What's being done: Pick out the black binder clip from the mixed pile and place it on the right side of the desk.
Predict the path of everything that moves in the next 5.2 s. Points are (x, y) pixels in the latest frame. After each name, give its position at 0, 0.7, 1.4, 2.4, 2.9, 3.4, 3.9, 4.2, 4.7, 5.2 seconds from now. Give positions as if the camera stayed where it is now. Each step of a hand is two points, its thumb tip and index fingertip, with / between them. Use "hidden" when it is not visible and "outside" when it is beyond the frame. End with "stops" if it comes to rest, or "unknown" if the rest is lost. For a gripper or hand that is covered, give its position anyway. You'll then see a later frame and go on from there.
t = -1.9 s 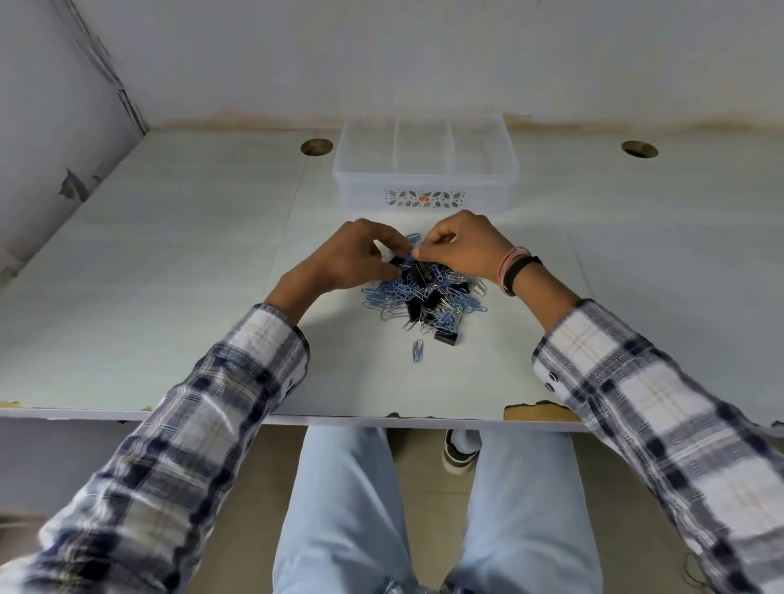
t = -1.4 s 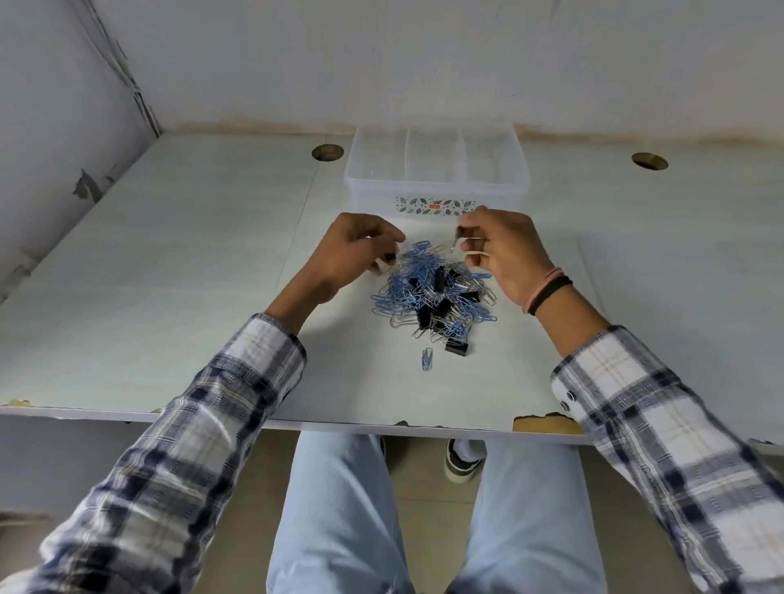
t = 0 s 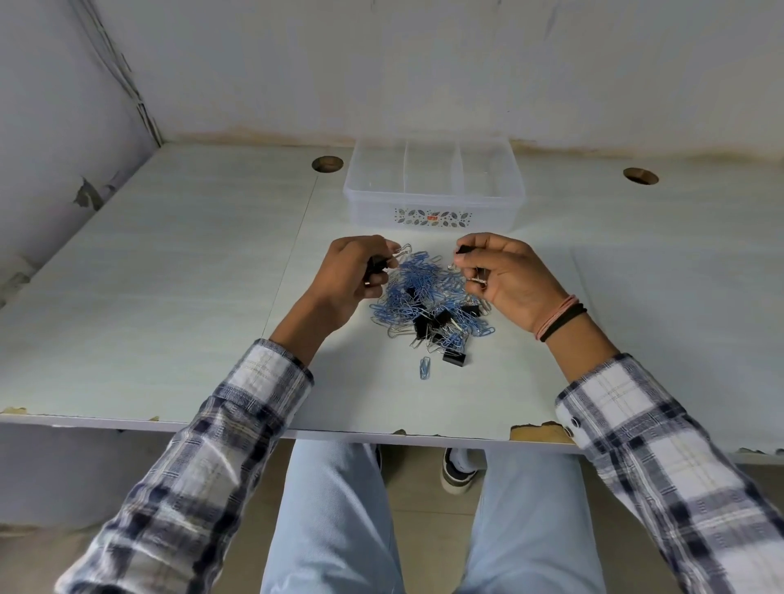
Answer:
black binder clip: (376, 265) (361, 262) (346, 260) stops
pair of black binder clips: hidden hidden hidden hidden hidden (421, 322) (405, 296) (394, 279) (345, 271) (305, 265)
pair of black binder clips: (472, 260) (507, 268) (545, 278) stops
bunch of black binder clips: hidden hidden hidden (472, 258) (457, 267) (495, 284) (480, 297) (470, 297) (454, 296) (439, 295)
left hand: (386, 256)/(396, 256) (364, 256)/(354, 252) (443, 315)/(455, 300) (411, 275)/(406, 288) (432, 307)/(428, 301) (422, 323)/(436, 309) (430, 305)/(424, 311) (399, 257)/(401, 274) (335, 250)/(331, 260) (391, 278)/(396, 271)
right hand: (457, 265)/(456, 250) (517, 267)/(514, 256) (478, 318)/(462, 308) (480, 265)/(471, 251) (472, 273)/(468, 255) (490, 257)/(476, 259) (448, 321)/(443, 309) (428, 324)/(444, 319) (441, 297)/(463, 318) (423, 305)/(430, 299)

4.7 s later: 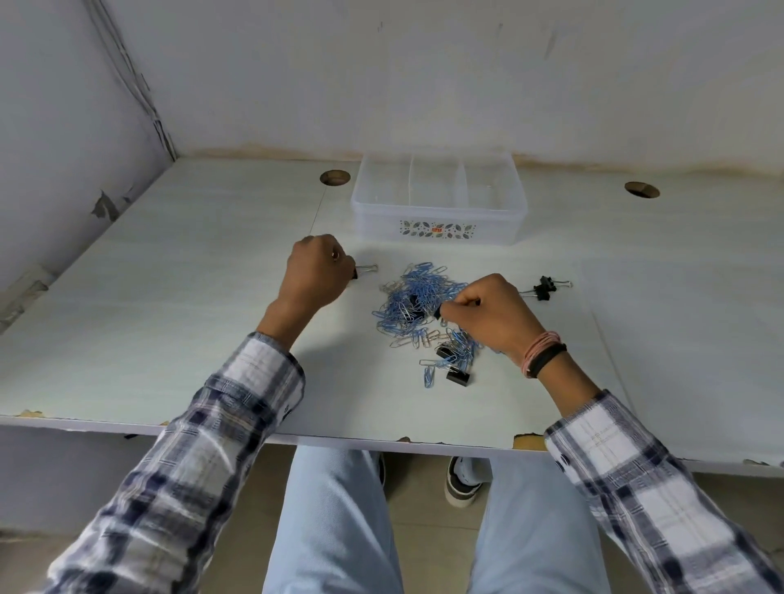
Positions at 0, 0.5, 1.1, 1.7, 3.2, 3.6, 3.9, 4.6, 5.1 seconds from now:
black binder clip: (458, 376) (458, 376) (458, 376) (458, 376) (458, 376) (458, 376) (458, 376) (471, 351) (463, 341)
pair of black binder clips: (351, 281) (311, 275) stops
bunch of black binder clips: (457, 306) (442, 305) (492, 301) hidden (523, 274) (535, 282) (545, 287) (568, 301) (568, 301)
left hand: (341, 260)/(338, 270) (396, 288)/(401, 280) (413, 312)/(405, 317) (388, 282)/(377, 293) (398, 287)/(396, 288) (407, 299)/(409, 293) (412, 295)/(420, 288) (417, 279)/(403, 288) (422, 275)/(420, 259)
right hand: (444, 307)/(466, 327) (427, 314)/(434, 309) (467, 275)/(468, 285) (406, 319)/(422, 324) (525, 253)/(515, 266) (534, 276)/(540, 285) (490, 301)/(497, 297) (462, 335)/(467, 335) (466, 349)/(461, 337)

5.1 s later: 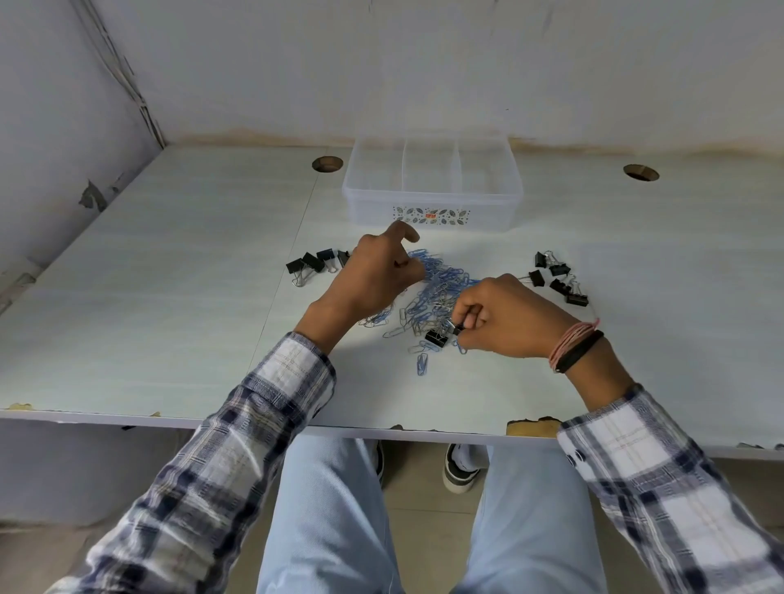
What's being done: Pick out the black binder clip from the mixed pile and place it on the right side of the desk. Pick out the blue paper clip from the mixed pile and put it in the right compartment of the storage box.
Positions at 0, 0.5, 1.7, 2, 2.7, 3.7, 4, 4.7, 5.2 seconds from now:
black binder clip: (457, 328) (492, 282) hidden hidden hidden hidden hidden hidden hidden
black binder clip: (436, 338) (436, 338) (434, 339) (429, 339) (457, 262) hidden hidden hidden hidden
left hand: (415, 262)/(413, 246) (353, 243)/(357, 245) (377, 262)/(374, 256) (380, 262)/(379, 259) (444, 277)/(439, 253) (418, 280)/(417, 271) (411, 282)/(411, 271) (448, 364)/(448, 297) (447, 351)/(440, 310)
right hand: (460, 337)/(455, 325) (482, 269)/(481, 272) (445, 333)/(428, 334) (442, 339)/(412, 334) (463, 260)/(458, 261) (562, 256)/(550, 235) (564, 260)/(552, 243) (470, 361)/(470, 318) (462, 353)/(473, 318)

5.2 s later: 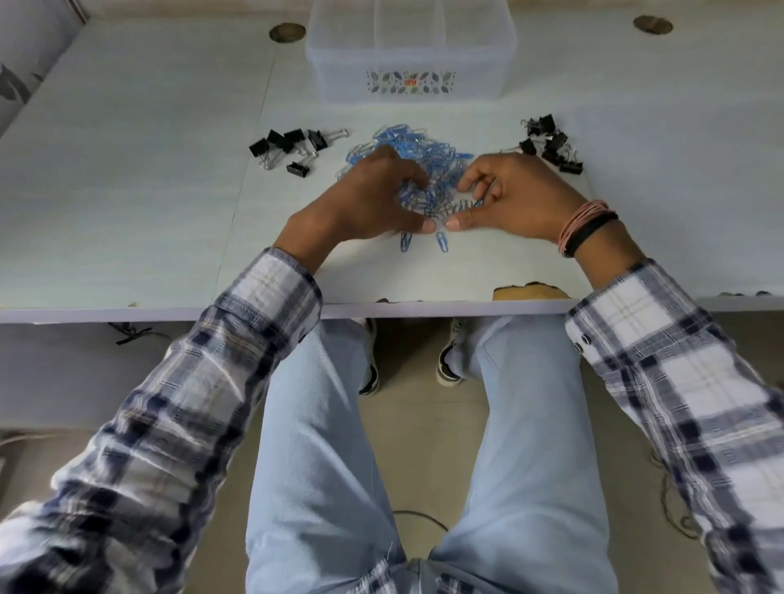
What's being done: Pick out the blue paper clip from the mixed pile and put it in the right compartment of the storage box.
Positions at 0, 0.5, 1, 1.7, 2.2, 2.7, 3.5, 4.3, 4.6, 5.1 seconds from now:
bunch of blue paper clips: (424, 156) (424, 156) (424, 156) (424, 156) (434, 164) (422, 161) (416, 164) (417, 144) (438, 88) outside
left hand: (432, 227)/(425, 186) (433, 227)/(428, 188) (431, 211)/(427, 191) (422, 197)/(428, 198) (413, 197)/(410, 173) (396, 188)/(408, 176) (399, 199)/(402, 135) (398, 137)/(397, 135) (419, 77)/(418, 74) outside
right hand: (448, 227)/(460, 192) (451, 227)/(470, 192) (454, 219)/(467, 198) (453, 211)/(464, 205) (443, 200)/(456, 164) (434, 196)/(430, 174) (424, 202)/(425, 144) (445, 145)/(441, 135) (469, 99)/(461, 92) outside

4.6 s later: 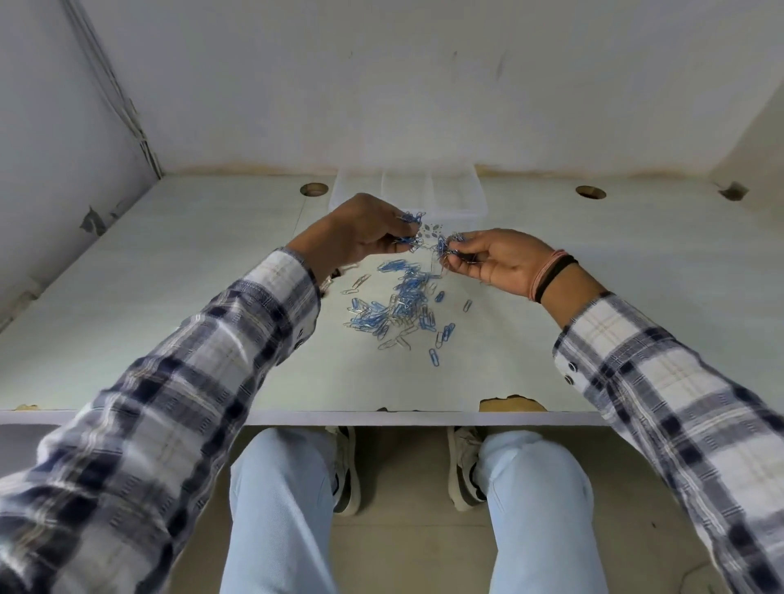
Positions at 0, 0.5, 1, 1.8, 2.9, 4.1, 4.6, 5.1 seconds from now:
bunch of blue paper clips: (429, 239) (460, 177) (453, 221) stops
bunch of blue and silver paper clips: (407, 298) (407, 298) (407, 298) (406, 296) (404, 294) (415, 275) (453, 178) (453, 203)
left hand: (415, 235)/(413, 233) (451, 171)/(448, 169) (439, 183)/(444, 183) (368, 331)/(380, 270) (364, 270)/(367, 271) (401, 283)/(399, 277) (439, 187)/(434, 183) (438, 179)/(445, 181)
right hand: (452, 249)/(446, 243) (478, 175)/(472, 171) (483, 188)/(473, 178) (417, 327)/(412, 265) (446, 289)/(422, 281) (425, 289)/(423, 277) (460, 180)/(460, 172) (473, 183)/(467, 182)

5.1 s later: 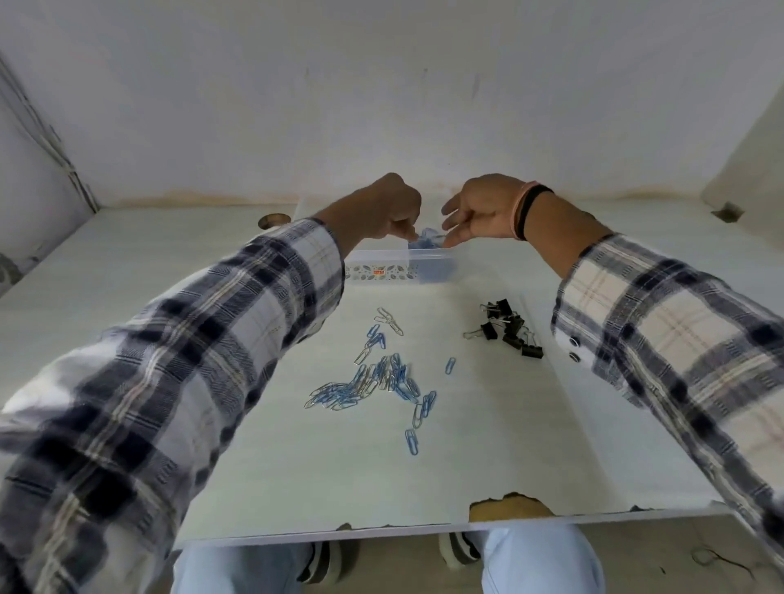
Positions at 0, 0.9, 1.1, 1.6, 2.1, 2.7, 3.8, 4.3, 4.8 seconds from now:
small bunch of blue paper clips: (377, 381) (380, 374) (382, 360) (369, 365) (424, 350) (460, 324) (457, 219) hidden hidden
left hand: (411, 214)/(419, 217) (336, 420)/(361, 339) (370, 390)/(369, 336) (317, 363)/(335, 341) (402, 430)/(377, 376) (390, 367)/(390, 367) (433, 218)/(423, 215) (408, 275)/(408, 271) (381, 400)/(388, 369)
right hand: (451, 219)/(444, 215) (417, 443)/(407, 360) (385, 402)/(389, 340) (358, 383)/(363, 357) (407, 344)/(407, 341) (447, 316)/(430, 314) (456, 201)/(446, 203) (458, 262)/(454, 260) (416, 364)/(407, 359)

